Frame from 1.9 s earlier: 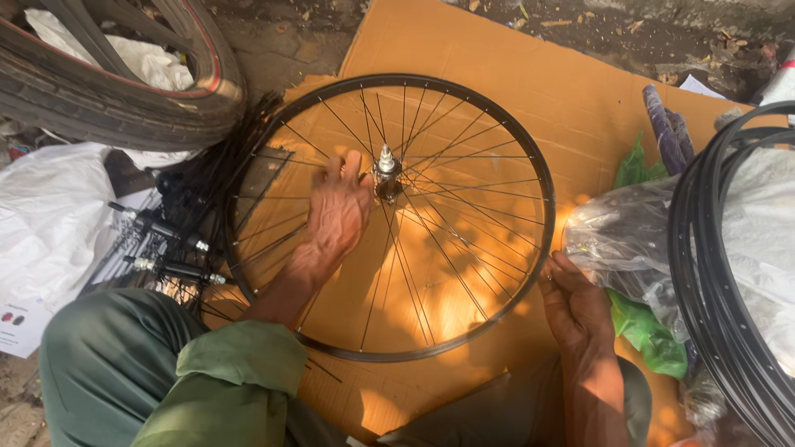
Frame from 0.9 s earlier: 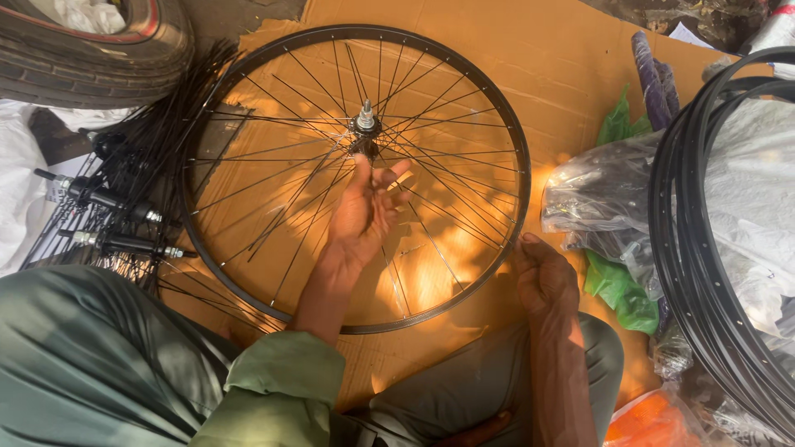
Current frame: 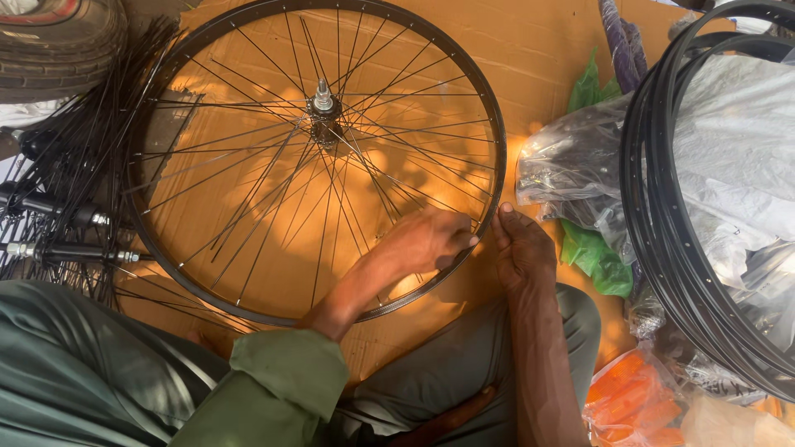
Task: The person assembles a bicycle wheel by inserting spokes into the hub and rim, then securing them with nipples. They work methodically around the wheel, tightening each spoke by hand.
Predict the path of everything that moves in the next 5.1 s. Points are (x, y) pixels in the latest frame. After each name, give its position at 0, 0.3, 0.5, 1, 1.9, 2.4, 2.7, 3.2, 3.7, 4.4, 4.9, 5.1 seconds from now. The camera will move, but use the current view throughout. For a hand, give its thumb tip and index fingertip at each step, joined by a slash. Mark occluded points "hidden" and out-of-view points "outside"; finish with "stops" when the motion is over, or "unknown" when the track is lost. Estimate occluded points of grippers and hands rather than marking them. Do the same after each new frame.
small silver spoke nipple: (502, 207) (500, 226) (480, 244) (471, 258) (472, 257) (477, 253) (480, 251) (485, 247) (477, 244) (472, 245) (473, 253) (467, 260)
left hand: (470, 243)/(459, 243) (461, 250)/(462, 254) (459, 241)/(459, 248) (455, 239)/(460, 233) (466, 246)/(474, 217) (470, 245)/(471, 213) (461, 242)/(473, 213) (458, 247)/(475, 211) (460, 229)/(472, 202) (451, 246)/(459, 227) (452, 234)/(465, 222) (451, 237)/(465, 220)
right hand: (510, 209)/(506, 209) (507, 226)/(505, 225) (490, 252)/(486, 243) (471, 256)/(479, 254) (469, 256)/(474, 249) (467, 258)/(468, 250) (507, 245)/(501, 243) (499, 246)/(493, 242) (483, 244)/(487, 246) (479, 243)/(478, 243) (475, 253)/(480, 248) (468, 256)/(476, 254)

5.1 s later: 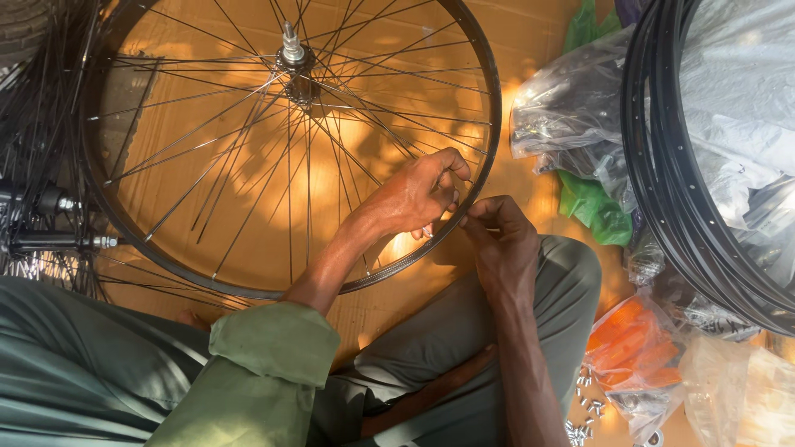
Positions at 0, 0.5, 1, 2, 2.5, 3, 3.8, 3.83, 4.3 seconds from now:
black spoked bicycle wheel: (294, 106) (295, 105) (292, 102) (286, 100) (288, 106) (289, 113) (280, 113) (279, 111) (284, 107)
left hand: (447, 196)/(461, 177) (437, 204)/(461, 173) (440, 205)/(461, 174) (438, 195)/(460, 176) (442, 189)/(460, 175) (430, 192)/(451, 174) (449, 199)/(460, 162) stops
right hand: (464, 216)/(473, 213) (469, 211)/(485, 201) (467, 212)/(488, 197) (480, 217)/(484, 207) (461, 213)/(475, 207) (458, 212)/(472, 206) (453, 216)/(455, 209) stops

